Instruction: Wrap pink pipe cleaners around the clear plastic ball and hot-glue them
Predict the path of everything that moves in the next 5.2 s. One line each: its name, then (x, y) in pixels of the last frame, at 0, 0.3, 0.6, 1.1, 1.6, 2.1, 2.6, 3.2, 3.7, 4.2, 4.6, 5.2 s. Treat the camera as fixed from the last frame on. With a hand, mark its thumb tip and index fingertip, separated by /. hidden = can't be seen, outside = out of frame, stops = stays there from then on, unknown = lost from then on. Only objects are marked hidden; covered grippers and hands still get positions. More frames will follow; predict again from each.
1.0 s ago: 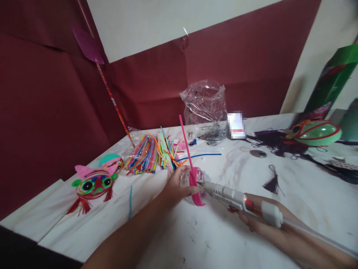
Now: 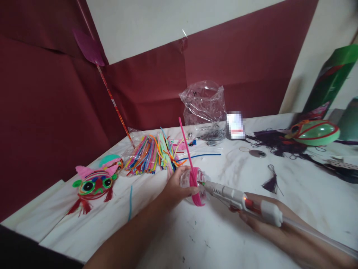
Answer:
right hand: (242, 210)/(243, 219) (245, 211)/(248, 222) (246, 212)/(246, 221) (244, 211)/(239, 216) (241, 210)/(235, 211) (244, 209)/(238, 211) (248, 214)/(247, 222) (243, 212)/(240, 214) (247, 215)/(243, 218) (246, 213)/(245, 217) (245, 213)/(241, 215) (249, 214)/(242, 214)

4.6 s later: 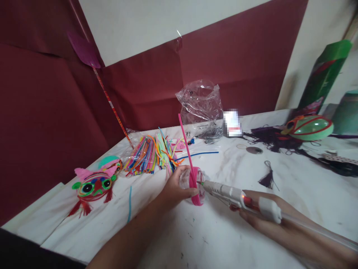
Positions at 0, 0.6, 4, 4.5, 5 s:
white hot glue gun: (239, 197) (240, 197) (248, 182) (251, 186) (251, 186)
left hand: (200, 192)/(191, 170) (199, 191)/(191, 169) (190, 179)/(183, 165) (195, 188)/(185, 167) (199, 189)/(188, 168)
right hand: (239, 208)/(236, 211) (243, 209)/(237, 210) (259, 181)/(254, 179) (199, 195)/(196, 168) (200, 194)/(195, 170)

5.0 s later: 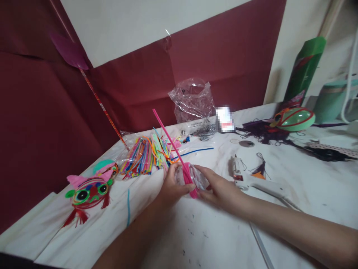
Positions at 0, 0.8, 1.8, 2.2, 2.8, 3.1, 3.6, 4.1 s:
left hand: (195, 186)/(184, 166) (201, 195)/(191, 168) (201, 189)/(190, 167) (195, 183)/(184, 165) (202, 192)/(188, 167) (202, 194)/(193, 169) (205, 195)/(190, 169) (202, 199)/(191, 168)
right hand: (197, 191)/(192, 168) (195, 180)/(196, 182) (197, 173)/(195, 171) (197, 196)/(191, 168) (204, 190)/(195, 171) (202, 187)/(198, 173) (201, 192)/(197, 175) (206, 199)/(197, 184)

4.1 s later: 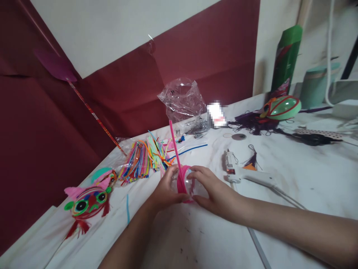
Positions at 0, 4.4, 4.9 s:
white hot glue gun: (237, 172) (225, 201) (225, 204)
right hand: (197, 197)/(187, 183) (224, 206)/(230, 215) (227, 205)/(227, 213)

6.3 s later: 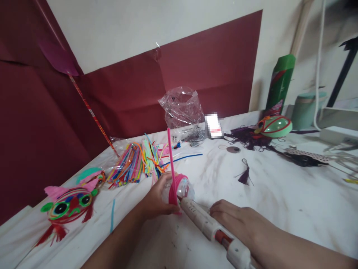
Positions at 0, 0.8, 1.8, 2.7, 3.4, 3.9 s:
right hand: (223, 241)/(214, 239) (224, 243)/(213, 238) (222, 240)/(212, 240) (224, 230)/(216, 236) (226, 236)/(214, 240) (224, 236)/(216, 237)

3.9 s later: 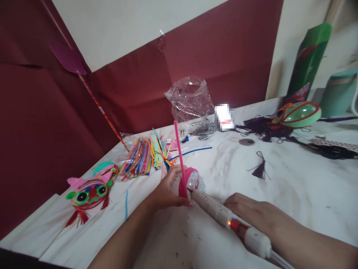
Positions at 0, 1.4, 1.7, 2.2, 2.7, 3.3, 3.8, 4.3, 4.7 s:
white hot glue gun: (227, 219) (229, 202) (229, 198) (229, 203) (231, 195) (231, 195) (230, 206) (230, 204) (230, 208)
right hand: (236, 228)/(228, 229) (236, 209)/(233, 215) (235, 207)/(242, 219) (237, 212)/(242, 223) (236, 208)/(244, 218) (239, 209)/(240, 218) (242, 219)/(238, 226) (237, 217)/(240, 226) (237, 222)/(237, 230)

